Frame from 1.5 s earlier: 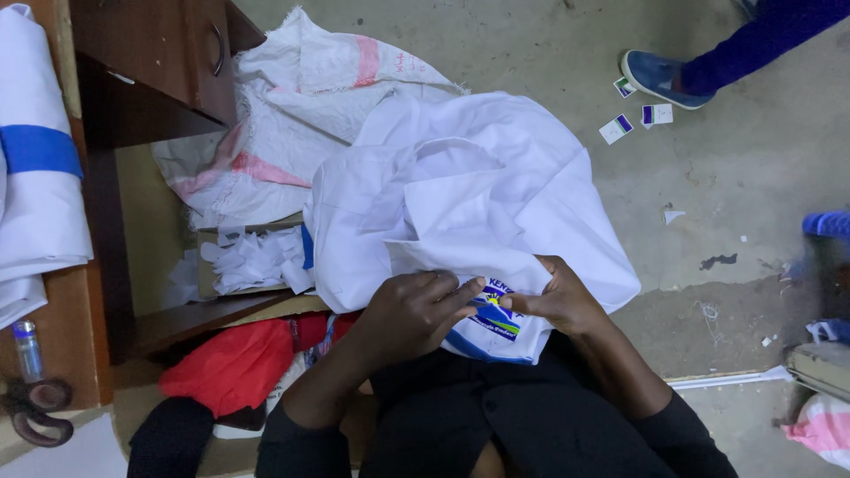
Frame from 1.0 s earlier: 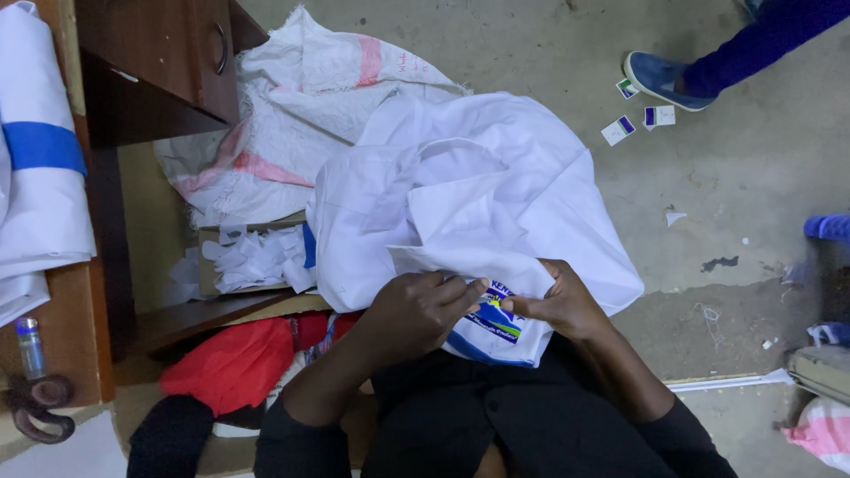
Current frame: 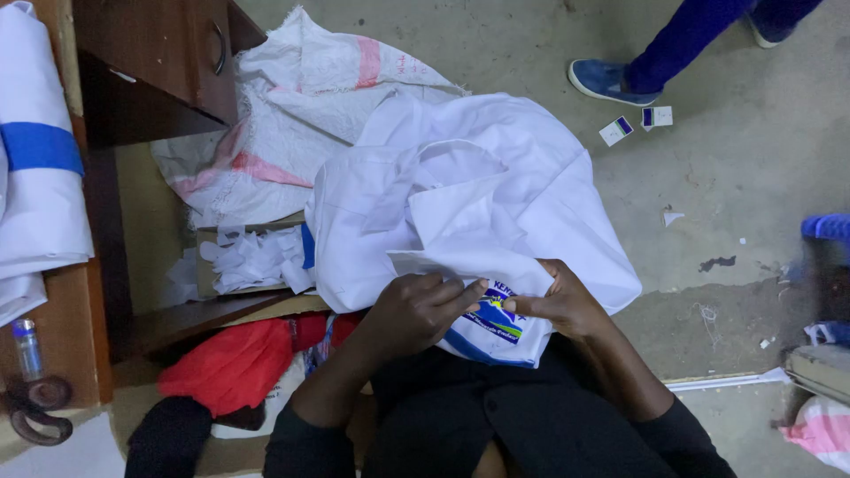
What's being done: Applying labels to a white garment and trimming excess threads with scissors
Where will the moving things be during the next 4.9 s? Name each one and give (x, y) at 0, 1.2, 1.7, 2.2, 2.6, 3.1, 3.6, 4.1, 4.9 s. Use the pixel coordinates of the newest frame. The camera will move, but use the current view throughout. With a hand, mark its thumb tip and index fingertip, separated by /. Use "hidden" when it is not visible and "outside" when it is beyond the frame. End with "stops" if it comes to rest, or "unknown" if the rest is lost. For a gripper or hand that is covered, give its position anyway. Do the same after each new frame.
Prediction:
white shirt with embroidered logo: (470, 222) (464, 215) (464, 217) (471, 220) (466, 213) (459, 210) stops
purple thread snips: hidden (468, 309) (470, 305) (495, 343) (485, 333) (452, 312) (461, 313) (465, 314) (468, 305)
left hand: (473, 309)/(485, 284) (485, 311)/(482, 276) (481, 311)/(483, 278) (497, 371)/(510, 348) (500, 357)/(514, 335) (465, 314)/(465, 286) (478, 315)/(479, 289) stops
right hand: (501, 307)/(490, 288) (509, 285)/(508, 270) (511, 282)/(507, 265) (518, 314)/(499, 279) (518, 268)/(503, 247) (503, 255)/(496, 241) (511, 260)/(502, 240) stops

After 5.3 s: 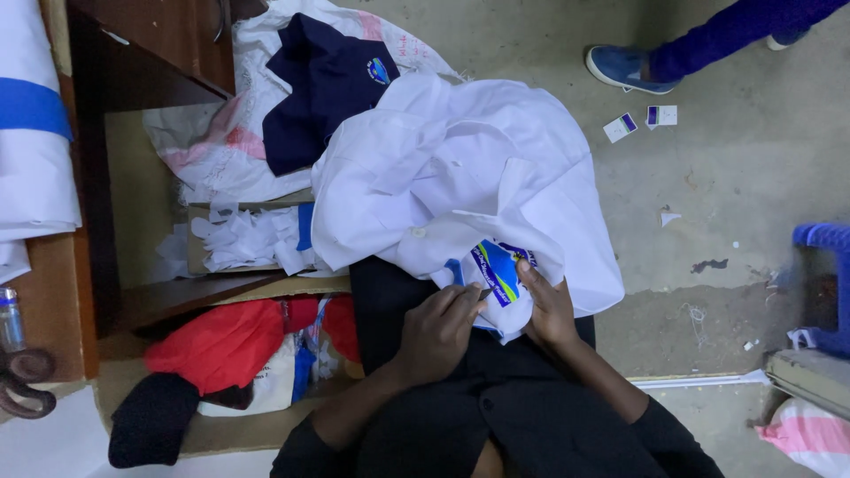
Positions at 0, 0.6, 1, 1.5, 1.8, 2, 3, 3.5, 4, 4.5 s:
white shirt with embroidered logo: (467, 203) (466, 201) (467, 203) (494, 269) (494, 211) (492, 213) (461, 218) (470, 210) stops
purple thread snips: (475, 299) (473, 297) (463, 293) (465, 295) (467, 290) (468, 291) (415, 259) (435, 228) (465, 304) (468, 314)
left hand: (483, 305)/(482, 288) (481, 304)/(482, 287) (474, 297)/(471, 277) (477, 300)/(475, 279) (478, 293)/(479, 279) (479, 294)/(478, 277) (440, 241)/(422, 265) (449, 224)/(436, 220) (479, 315)/(478, 278) (484, 318)/(485, 290)
right hand: (524, 260)/(516, 235) (522, 260)/(514, 237) (528, 266)/(515, 250) (522, 270)/(510, 254) (522, 273)/(511, 268) (524, 269)/(511, 267) (526, 300)/(548, 203) (481, 255)/(491, 257) (496, 272)/(493, 276) (498, 262)/(490, 272)

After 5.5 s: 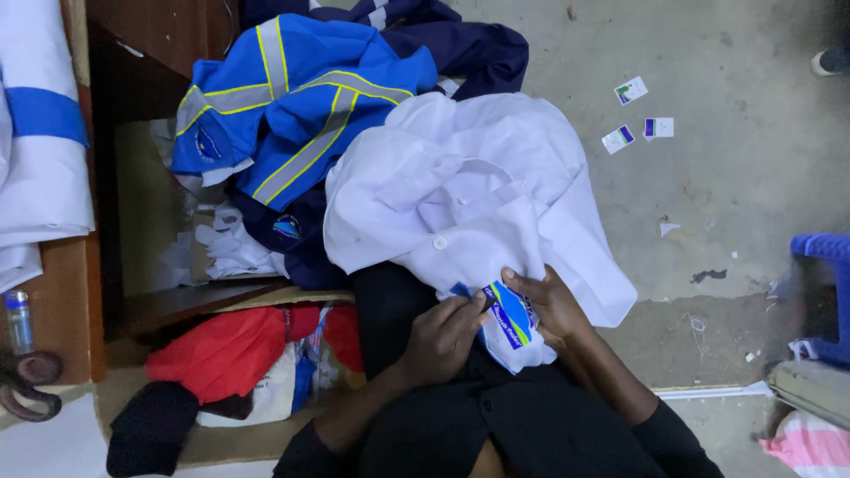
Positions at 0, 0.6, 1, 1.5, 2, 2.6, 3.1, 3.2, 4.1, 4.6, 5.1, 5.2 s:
white shirt with embroidered logo: (475, 216) (477, 218) (479, 217) (497, 217) (502, 218) (504, 212) (497, 213) stops
purple thread snips: (478, 312) (477, 310) (472, 301) (468, 304) (464, 307) (488, 319) (505, 325) (510, 323) (511, 320) (513, 314) stops
left hand: (486, 316)/(488, 294) (480, 314)/(485, 291) (476, 305)/(478, 282) (491, 304)/(515, 289) (476, 308)/(497, 282) (502, 326)/(504, 291) (514, 333)/(515, 299) (516, 333)/(518, 301) (520, 327)/(523, 292) stops
right hand: (498, 268)/(493, 274) (500, 268)/(495, 276) (509, 258)/(496, 275) (534, 218)/(484, 236) (521, 244)/(497, 247) (551, 285)/(561, 286) (527, 281)/(536, 286) (527, 281)/(539, 286) (535, 273)/(544, 285) (535, 272)/(543, 284) (534, 266)/(545, 281) (535, 265)/(546, 281)

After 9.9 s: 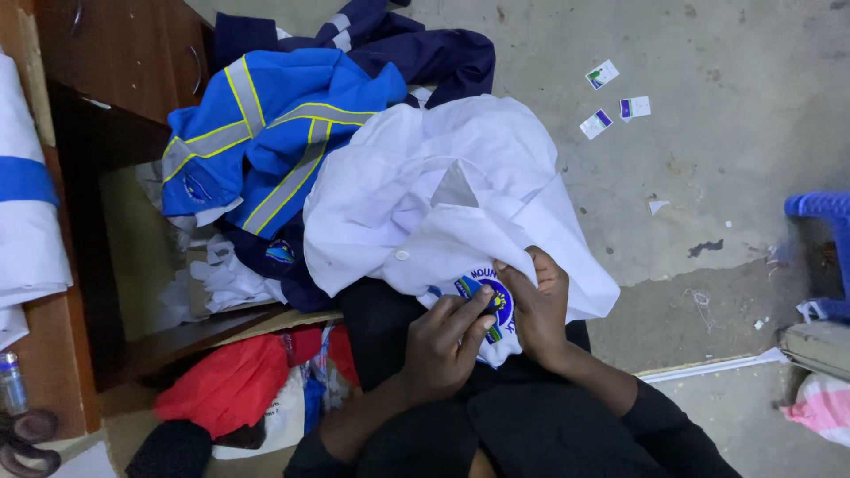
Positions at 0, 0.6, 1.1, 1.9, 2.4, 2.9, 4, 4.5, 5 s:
purple thread snips: (483, 311) (485, 311) (480, 310) (476, 313) (476, 309) (469, 309) (474, 322) (476, 360) (277, 305)
left hand: (489, 319)/(486, 287) (490, 318)/(488, 287) (488, 316)/(489, 284) (484, 316)/(490, 291) (484, 311)/(492, 290) (483, 313)/(491, 285) (488, 324)/(487, 293) (493, 362)/(508, 342) (306, 276)/(288, 244)
right hand: (500, 262)/(502, 273) (500, 261)/(505, 274) (497, 256)/(497, 259) (496, 262)/(497, 271) (498, 262)/(497, 268) (496, 250)/(486, 253) (499, 249)/(492, 260) (499, 248)/(488, 263) (512, 266)/(509, 254)

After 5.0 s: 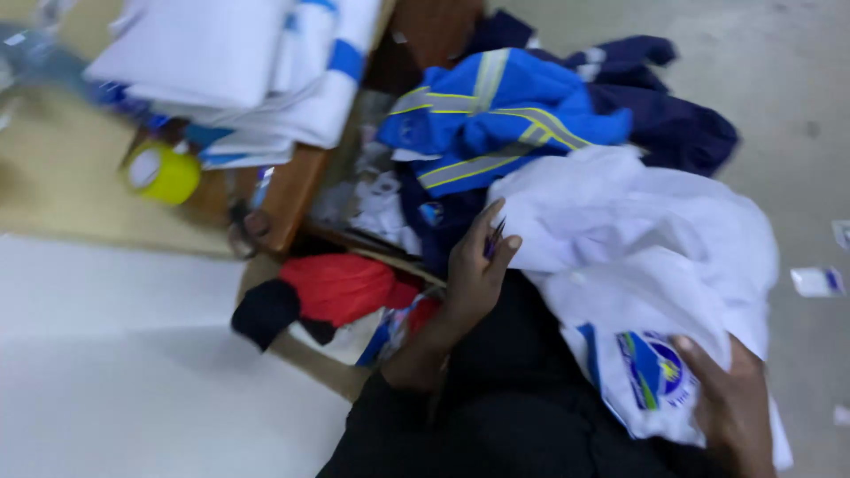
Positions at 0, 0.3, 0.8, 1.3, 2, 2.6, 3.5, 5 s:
white shirt with embroidered logo: (644, 279) (605, 271) (616, 277) (654, 285) (624, 275) (630, 270) (643, 271) (630, 280)
purple thread snips: (493, 242) (246, 212) (281, 191) stops
clear lighter with blue top: (262, 187) (262, 187) hidden hidden (624, 337) (606, 331) (608, 345) (613, 351)
left hand: (504, 238)/(499, 207) (273, 208)/(248, 192) (272, 173)/(264, 170) (317, 151)/(319, 141) (631, 338)/(641, 342) (622, 323)/(581, 344) (614, 353)/(615, 356) (622, 336)/(594, 364)
right hand: (679, 339)/(676, 328) (656, 378)/(666, 327) (683, 327)/(668, 335) (689, 317)/(656, 332) (694, 326)/(657, 323) (702, 319)/(661, 323) (702, 319)/(675, 338) (691, 320)/(674, 347)

